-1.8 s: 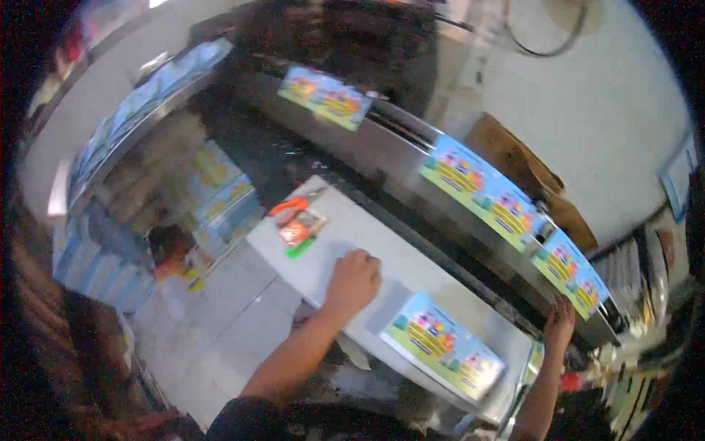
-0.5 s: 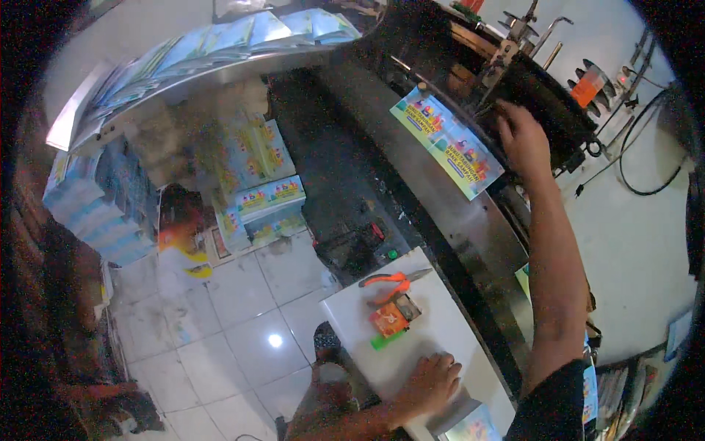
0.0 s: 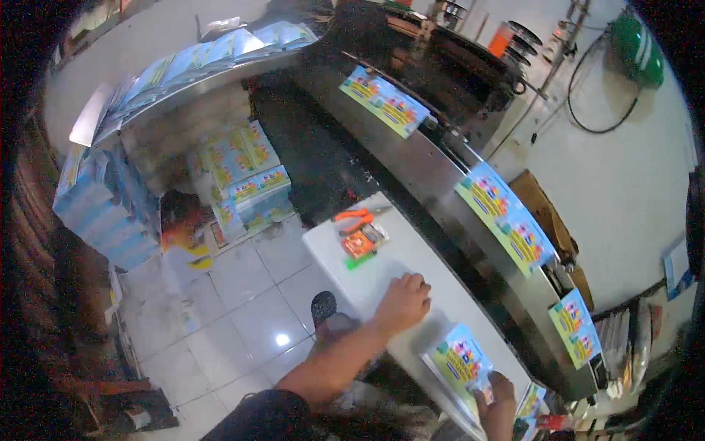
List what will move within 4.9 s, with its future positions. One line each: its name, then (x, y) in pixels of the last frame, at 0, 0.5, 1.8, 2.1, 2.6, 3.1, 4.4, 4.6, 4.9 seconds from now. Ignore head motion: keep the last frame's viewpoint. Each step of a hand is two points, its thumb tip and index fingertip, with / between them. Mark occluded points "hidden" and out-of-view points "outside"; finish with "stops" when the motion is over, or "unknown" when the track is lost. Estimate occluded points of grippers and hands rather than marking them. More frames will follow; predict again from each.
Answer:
blue and green illustrated booklet: (504, 217) (504, 217) (504, 217) (504, 217) (504, 217) (504, 217) (387, 108) (384, 115) (353, 124)
blue and green illustrated booklet: (467, 369) (467, 369) (467, 369) (467, 369) (467, 369) (473, 377) (597, 351) stops
left hand: (428, 302)/(426, 290) (432, 309)/(430, 300) (433, 304)/(432, 298) (432, 303)/(430, 296) (433, 302)/(432, 296) (432, 302)/(432, 298) (367, 103)/(362, 104) (361, 113)/(356, 114) (315, 137)/(312, 140)
right hand: (476, 394)/(491, 375) (457, 421)/(480, 397) (462, 410)/(484, 390) (463, 410)/(484, 390) (460, 413)/(486, 389) (492, 401)/(493, 392) (572, 376)/(583, 369) (573, 374)/(581, 370) (578, 370)/(582, 366)

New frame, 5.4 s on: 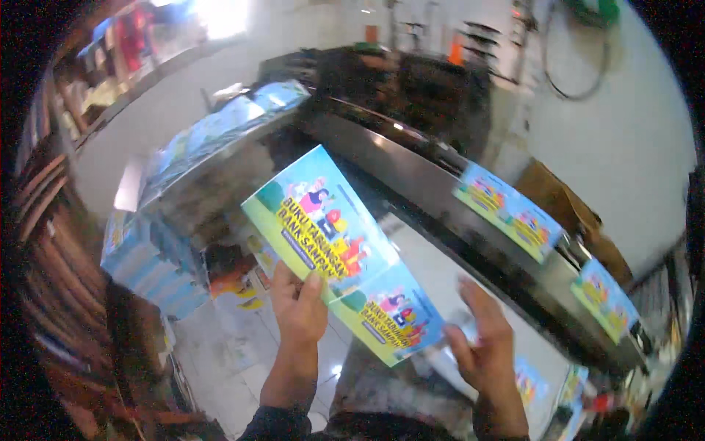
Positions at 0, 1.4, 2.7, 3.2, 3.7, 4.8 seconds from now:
blue and green illustrated booklet: (350, 270) (434, 398) (421, 386) (418, 392) (410, 399) (420, 406)
left hand: (316, 276)/(303, 248) (425, 393)/(436, 368) (420, 406)/(429, 387) (415, 403)/(423, 384) (397, 400)/(406, 371) (385, 387)/(406, 364)
right hand: (448, 329)/(460, 291) (475, 380)/(474, 369) (455, 389)/(457, 377) (449, 388)/(457, 381) (447, 386)/(447, 377) (449, 391)/(450, 382)

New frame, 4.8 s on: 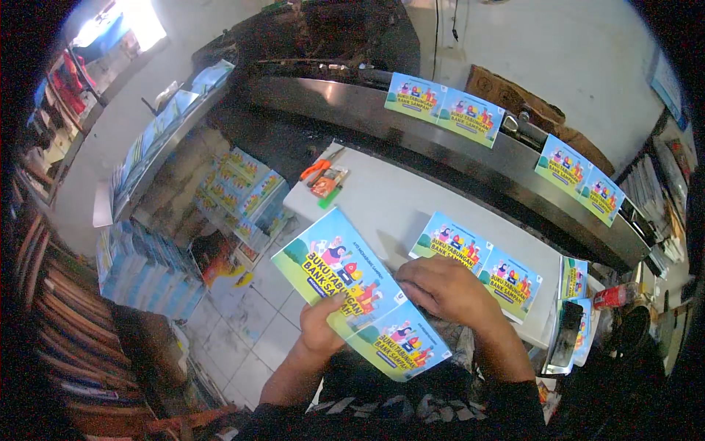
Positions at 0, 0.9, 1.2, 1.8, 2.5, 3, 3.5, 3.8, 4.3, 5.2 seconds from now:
blue and green illustrated booklet: (363, 305) (377, 303) (395, 278) (377, 243) (465, 275) (458, 280) (512, 279) (630, 124) (587, 185) (587, 185)
blue and green illustrated booklet: (444, 109) (444, 109) (444, 109) (444, 109) (444, 109) (444, 109) (444, 109) (444, 109) (444, 109) (297, 88)
left hand: (336, 297)/(355, 271) (364, 295)/(369, 282) (376, 308)/(377, 293) (421, 290)/(410, 257) (394, 200)/(383, 186) (395, 206)/(388, 195) (389, 210)/(385, 199) (382, 209)/(379, 197) (317, 97)/(322, 105) (280, 106)/(282, 108)
right hand: (406, 290)/(402, 279) (407, 303)/(407, 291) (413, 296)/(416, 286) (435, 302)/(434, 271) (520, 292)/(521, 279) (511, 298)/(516, 284) (570, 289)/(577, 273) (647, 173)/(646, 148) (602, 282)/(606, 274) (572, 260)/(580, 252)

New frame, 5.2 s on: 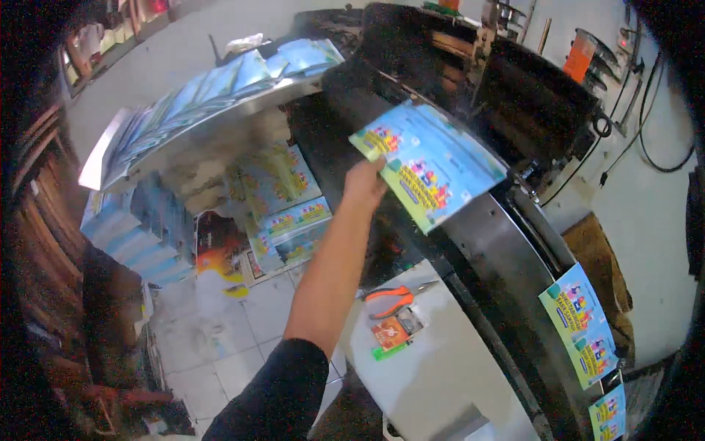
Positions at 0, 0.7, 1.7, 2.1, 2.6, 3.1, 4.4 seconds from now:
blue and green illustrated booklet: (424, 158) hidden hidden hidden outside outside outside
left hand: (381, 155)/(381, 159) outside outside outside outside outside outside

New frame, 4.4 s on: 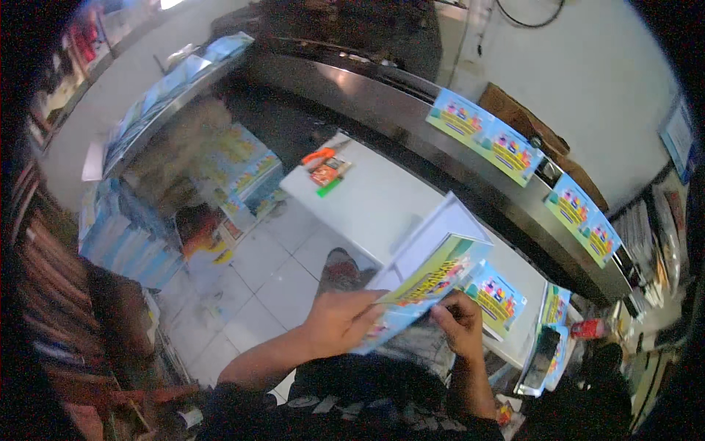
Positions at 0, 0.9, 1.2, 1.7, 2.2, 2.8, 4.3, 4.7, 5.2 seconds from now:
blue and green illustrated booklet: (424, 287) (410, 299) (397, 296) (372, 285) (373, 287) (375, 296) (371, 300) (372, 292) (386, 289)
left hand: (381, 313)/(387, 297) (370, 338)/(390, 320) (364, 333)/(389, 315) (349, 285)/(354, 273) (351, 285)/(357, 272) (354, 289)/(363, 278) (356, 292)/(364, 280) (357, 286)/(361, 275) (365, 299)/(367, 285)
right hand: (433, 308)/(434, 309) (430, 339)/(431, 316) (433, 342)/(433, 328) (412, 303)/(422, 284) (411, 294)/(420, 286) (414, 296)/(421, 291) (415, 307)/(418, 300) (393, 316)/(423, 275) (396, 309)/(422, 268)

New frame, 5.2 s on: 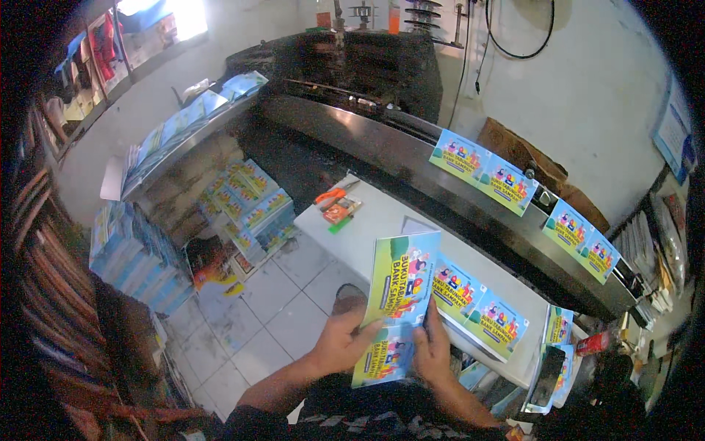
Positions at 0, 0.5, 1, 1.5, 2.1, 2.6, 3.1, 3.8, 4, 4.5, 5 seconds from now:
blue and green illustrated booklet: (397, 315) (382, 298) (379, 318) (377, 314) (381, 309) (375, 311) (370, 319) (366, 319) (366, 318) (365, 319) (467, 290)
left hand: (377, 324)/(379, 312) (394, 353)/(399, 312) (383, 332)/(394, 314) (381, 320)/(393, 302) (365, 284)/(382, 265) (347, 294)/(345, 285) (341, 304)/(339, 298) (340, 312)/(335, 298) (340, 313)/(334, 298) (339, 312)/(334, 299) (339, 293)/(336, 278)
right hand: (406, 333)/(429, 296) (393, 335)/(407, 303) (384, 361)/(390, 328) (392, 340)/(395, 329) (411, 325)/(409, 317) (396, 324)/(397, 310) (386, 339)/(392, 314) (384, 340)/(390, 325) (384, 341)/(390, 324) (382, 342)/(392, 327) (507, 311)/(509, 300)

